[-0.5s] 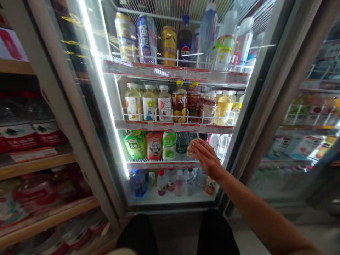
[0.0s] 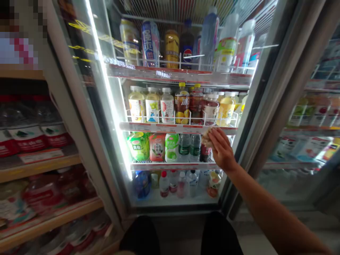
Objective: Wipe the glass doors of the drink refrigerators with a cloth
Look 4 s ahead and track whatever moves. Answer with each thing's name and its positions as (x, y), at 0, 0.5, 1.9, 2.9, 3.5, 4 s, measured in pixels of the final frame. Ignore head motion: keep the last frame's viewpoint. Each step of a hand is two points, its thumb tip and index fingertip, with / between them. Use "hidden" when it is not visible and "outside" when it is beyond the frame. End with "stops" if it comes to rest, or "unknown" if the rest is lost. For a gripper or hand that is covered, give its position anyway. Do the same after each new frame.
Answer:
small crumpled beige cloth: (208, 139) (216, 139) (187, 151) (195, 155) (186, 134) (184, 135)
right hand: (212, 145)/(210, 135) (218, 146)/(219, 136) (195, 159)/(187, 150) (206, 163)/(213, 141) (207, 164)/(213, 140) unknown

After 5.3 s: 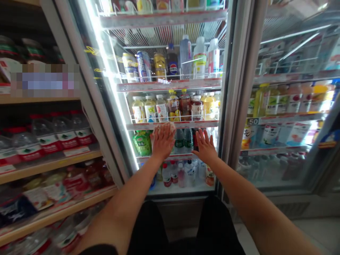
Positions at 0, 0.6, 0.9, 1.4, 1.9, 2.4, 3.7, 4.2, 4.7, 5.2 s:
small crumpled beige cloth: (170, 128) (179, 122) (183, 115) (180, 106) (170, 108) (168, 129) (170, 147) (158, 146) (144, 136) (149, 129)
left hand: (174, 141)/(176, 129) (183, 137)/(185, 126) (184, 129)/(188, 119) (185, 122)/(188, 110) (175, 125)/(178, 113) (168, 141)/(172, 130) (172, 160)/(176, 151) (160, 159)/(164, 148) (152, 147)/(149, 135) (156, 140)/(154, 128)

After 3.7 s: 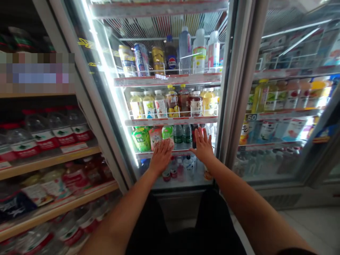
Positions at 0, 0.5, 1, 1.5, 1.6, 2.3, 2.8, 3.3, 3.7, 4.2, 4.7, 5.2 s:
small crumpled beige cloth: (169, 143) (157, 142) (143, 133) (148, 126) (157, 131) (164, 118) (175, 125) (179, 134) (174, 140) (175, 143) (175, 138) (170, 124)
left hand: (171, 157)/(175, 147) (160, 155)/(163, 145) (151, 144)/(148, 132) (156, 137)/(153, 125) (161, 141)/(160, 129) (167, 132)/(170, 121) (177, 138)/(180, 127) (182, 148)/(187, 141) (155, 142)/(158, 132) (153, 140)/(153, 131) stops
right hand: (191, 147)/(196, 129) (191, 147)/(196, 130) (191, 148)/(196, 130) (191, 148)/(196, 131) (191, 148)/(196, 130) (191, 148)/(196, 131) (193, 149)/(196, 132) (185, 140)/(177, 129) (185, 146)/(176, 142) (181, 147)/(175, 145) (181, 138)/(172, 136) (176, 128)/(166, 121)

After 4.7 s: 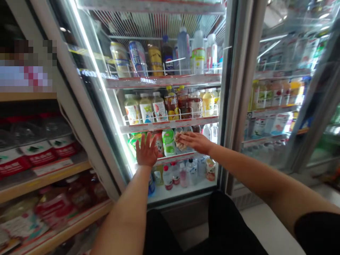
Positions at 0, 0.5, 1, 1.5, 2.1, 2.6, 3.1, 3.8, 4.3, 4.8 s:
small crumpled beige cloth: (181, 141) (175, 126) (175, 117) (192, 124) (204, 135) (201, 118) (184, 120) (172, 124) (170, 110) (160, 121)
right hand: (187, 140)/(178, 138) (182, 130)/(171, 123) (181, 126)/(172, 120) (199, 128)/(190, 123) (211, 136)/(202, 133) (206, 126)/(199, 119) (191, 124)/(181, 119) (174, 133)/(170, 124) (175, 120)/(165, 115) (169, 126)/(156, 120)

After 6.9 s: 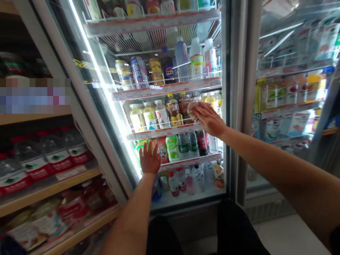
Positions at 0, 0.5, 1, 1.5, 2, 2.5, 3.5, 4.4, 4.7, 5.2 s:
small crumpled beige cloth: (193, 110) (206, 134) (191, 154) (172, 155) (167, 164) (170, 157) (188, 135) (188, 140) (188, 128) (162, 133)
right hand: (200, 119)/(191, 111) (214, 140)/(204, 134) (201, 156)/(189, 153) (181, 160)/(170, 156) (173, 171)/(164, 169) (177, 159)/(166, 156) (197, 145)/(187, 138) (198, 143)/(187, 137) (195, 136)/(184, 129) (172, 137)/(159, 132)

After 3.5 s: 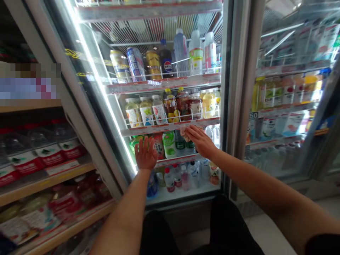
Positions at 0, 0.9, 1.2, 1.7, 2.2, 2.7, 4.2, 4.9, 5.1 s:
small crumpled beige cloth: (185, 132) (185, 137) (185, 125) (158, 130) (149, 116) (168, 125) (201, 141) (177, 139) (168, 151)
right hand: (194, 142)/(184, 135) (195, 140)/(183, 134) (192, 133)/(181, 126) (168, 134)/(156, 129) (159, 128)/(147, 120) (179, 129)/(166, 124) (211, 144)/(202, 138) (185, 146)/(174, 140) (177, 155)/(167, 152)

